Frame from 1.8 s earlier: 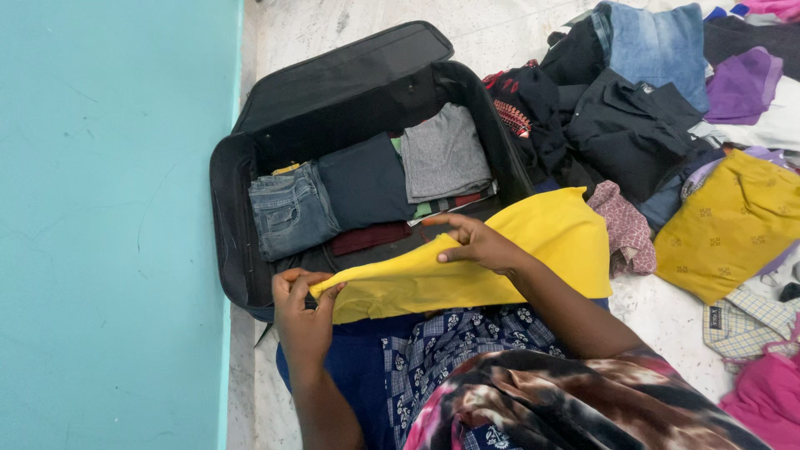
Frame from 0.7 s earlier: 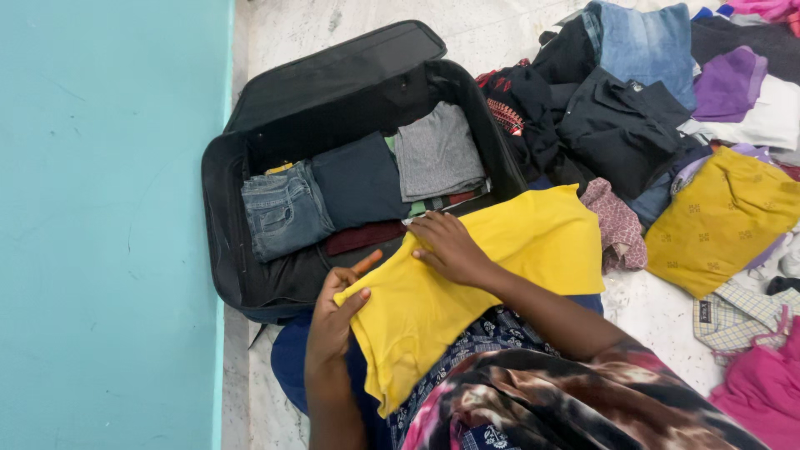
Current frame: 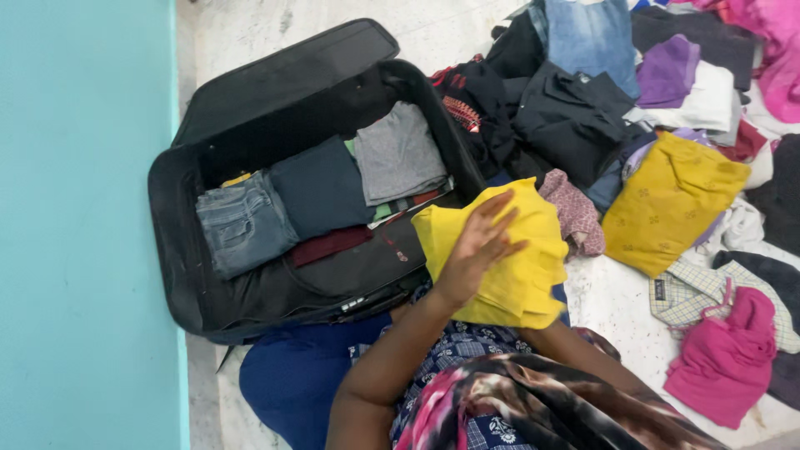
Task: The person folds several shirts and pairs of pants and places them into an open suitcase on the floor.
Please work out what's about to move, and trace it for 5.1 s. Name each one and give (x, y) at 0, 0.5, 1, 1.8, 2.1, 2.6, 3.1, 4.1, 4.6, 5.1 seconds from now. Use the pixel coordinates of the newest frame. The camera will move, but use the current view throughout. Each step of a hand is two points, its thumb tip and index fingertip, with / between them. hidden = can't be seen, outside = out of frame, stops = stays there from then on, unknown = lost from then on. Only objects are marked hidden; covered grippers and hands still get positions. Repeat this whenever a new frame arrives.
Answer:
plain bright yellow pants: (500, 254) (515, 239) (642, 198) (612, 153) (596, 201) (563, 215) (558, 254) (468, 260) (476, 257) (478, 256)
left hand: (505, 234)/(508, 198) (396, 251)/(400, 236) (462, 262)/(469, 250) (417, 256)/(455, 239) (418, 283)/(409, 245) (385, 268)/(373, 228) (370, 308)/(361, 286) (435, 274)/(433, 260) (429, 271)/(429, 258) (431, 270)/(429, 254)
right hand: (494, 253)/(481, 239) (516, 214)/(506, 201) (585, 201)/(575, 190) (664, 185)/(654, 177) (690, 174)/(680, 166) (710, 154)/(698, 150) (647, 207)/(650, 212) (501, 230)/(517, 211) (537, 204)/(547, 177) (531, 222)/(531, 218)

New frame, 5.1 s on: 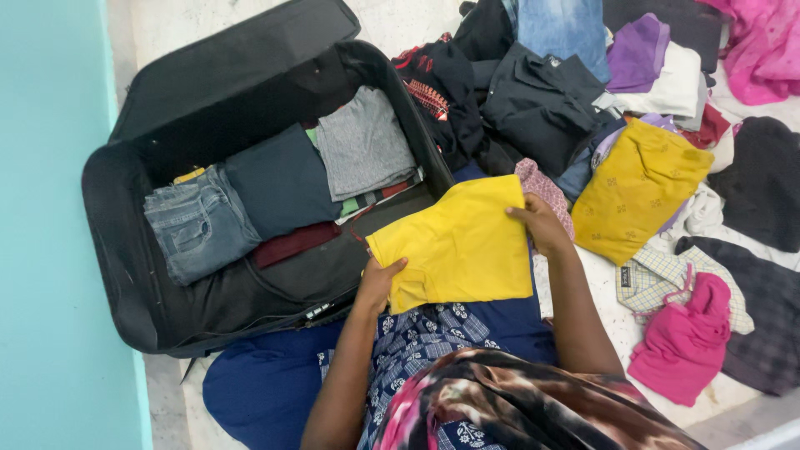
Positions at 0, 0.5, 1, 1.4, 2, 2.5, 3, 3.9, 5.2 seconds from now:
plain bright yellow pants: (455, 245) (457, 244) (462, 249) (445, 248) (475, 260) (481, 263) (464, 265) (474, 264) (598, 242)
left hand: (407, 261)/(406, 244) (406, 255)/(405, 242) (449, 333)/(452, 314) (474, 268)/(475, 244) (353, 254)/(397, 217) (421, 272)/(421, 250) (416, 266)/(391, 232) (441, 265)/(413, 221) (550, 326)/(562, 313)
right hand: (508, 209)/(507, 205) (512, 234)/(510, 223) (502, 227)/(492, 193) (467, 223)/(459, 187) (558, 255)/(546, 213) (544, 260)/(538, 235) (495, 243)/(509, 215) (497, 249)/(504, 224) (549, 220)/(548, 208)

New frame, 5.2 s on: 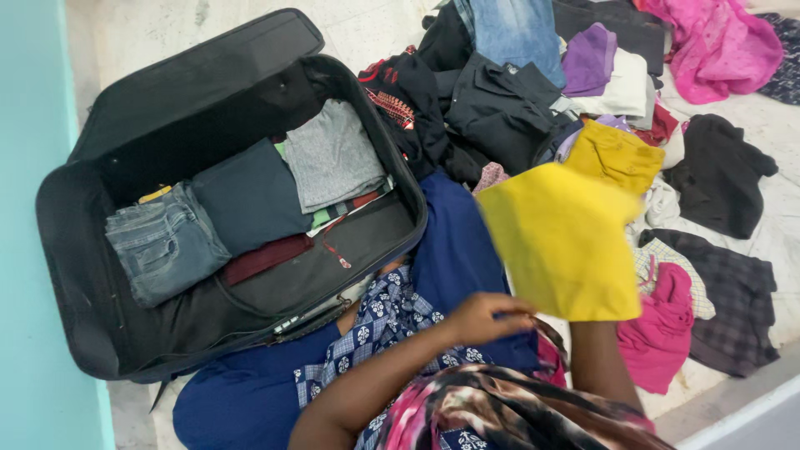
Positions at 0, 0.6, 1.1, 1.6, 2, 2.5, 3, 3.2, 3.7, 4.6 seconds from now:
plain bright yellow pants: (565, 240) (462, 274) (469, 266) (462, 266) stops
left hand: (524, 326)/(535, 312) (401, 267)/(425, 264) (427, 290)/(427, 272) (405, 292)/(406, 277) (424, 305)/(421, 287) stops
right hand: (517, 222)/(516, 210) (449, 305)/(439, 266) (456, 359)/(444, 344) (456, 272)/(457, 249) (446, 257)/(444, 230) (508, 219)/(492, 223) (485, 235)/(496, 215) (432, 286)/(435, 253) (470, 251)/(480, 220) (438, 282)/(441, 249)

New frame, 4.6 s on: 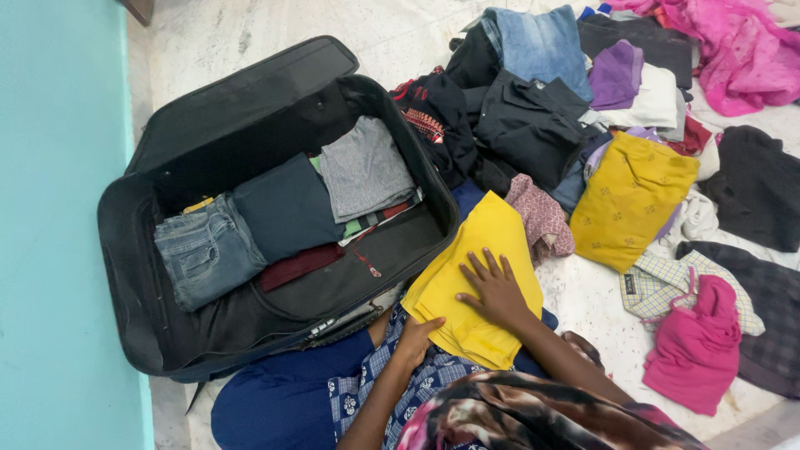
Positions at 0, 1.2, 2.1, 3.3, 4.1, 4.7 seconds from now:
plain bright yellow pants: (478, 281) (475, 286) (396, 229) (244, 280) (236, 276) (246, 280)
left hand: (444, 320)/(439, 300) (446, 331)/(444, 310) (334, 276)/(324, 256) (266, 326)/(260, 308) (265, 314)/(265, 314) (262, 325)/(262, 324)
right hand: (459, 297)/(462, 264) (514, 223)/(514, 230) (469, 186)/(466, 180) (320, 299)/(307, 283) (297, 289)/(287, 286) (303, 297)/(293, 297)

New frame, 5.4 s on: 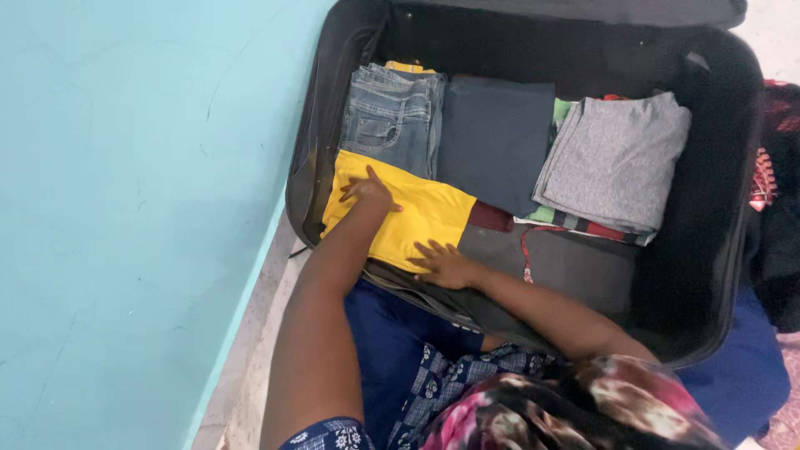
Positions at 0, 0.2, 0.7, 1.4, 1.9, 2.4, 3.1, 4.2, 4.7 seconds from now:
plain bright yellow pants: (400, 212) (399, 209) (397, 218) (403, 239) stops
mustard yellow patterned top: outside outside outside outside outside outside outside (657, 427) outside
left hand: (401, 212)/(368, 170) (396, 214)/(363, 164) (389, 221)/(359, 173) (595, 359)/(587, 305) (633, 361)/(618, 340) (640, 363)/(616, 347) (640, 366)/(621, 346) outside/(703, 394) outside/(730, 437)
right hand: (417, 280)/(407, 258) (419, 278)/(406, 262) (418, 278)/(409, 262) (645, 371)/(670, 346) outside outside outside outside/(746, 448) outside

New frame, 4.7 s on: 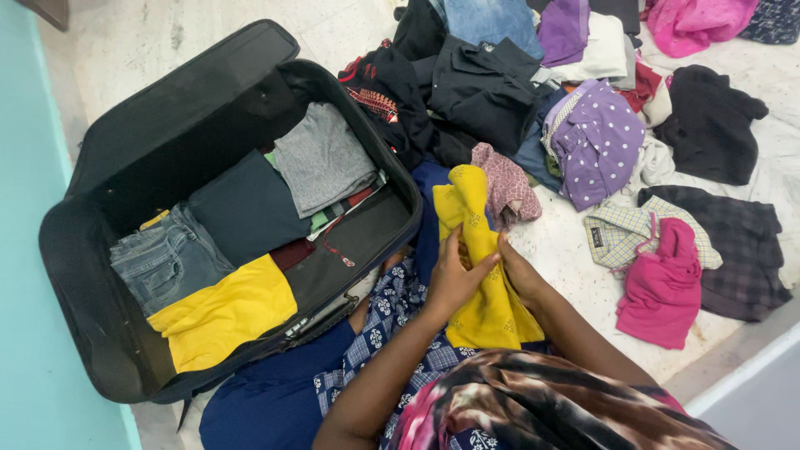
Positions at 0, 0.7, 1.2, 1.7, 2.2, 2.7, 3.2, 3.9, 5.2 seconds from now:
mustard yellow patterned top: (481, 262) (477, 243) (442, 252) (439, 248) (441, 249) (410, 255) (395, 260) (398, 261) (354, 276)
left hand: (492, 259)/(459, 225) (406, 243)/(400, 211) (382, 253)/(357, 233) (374, 262)/(349, 241) (420, 288)/(403, 243) (352, 284)/(331, 238) (285, 300)/(265, 266) (288, 305)/(271, 273) (313, 315)/(274, 292)
right hand: (504, 233)/(469, 242) (556, 206)/(538, 206) (530, 226)/(539, 210) (454, 258)/(464, 234) (416, 274)/(411, 249) (408, 271)/(394, 254) (430, 250)/(428, 237) (395, 260)/(402, 246) (183, 234)/(178, 195)

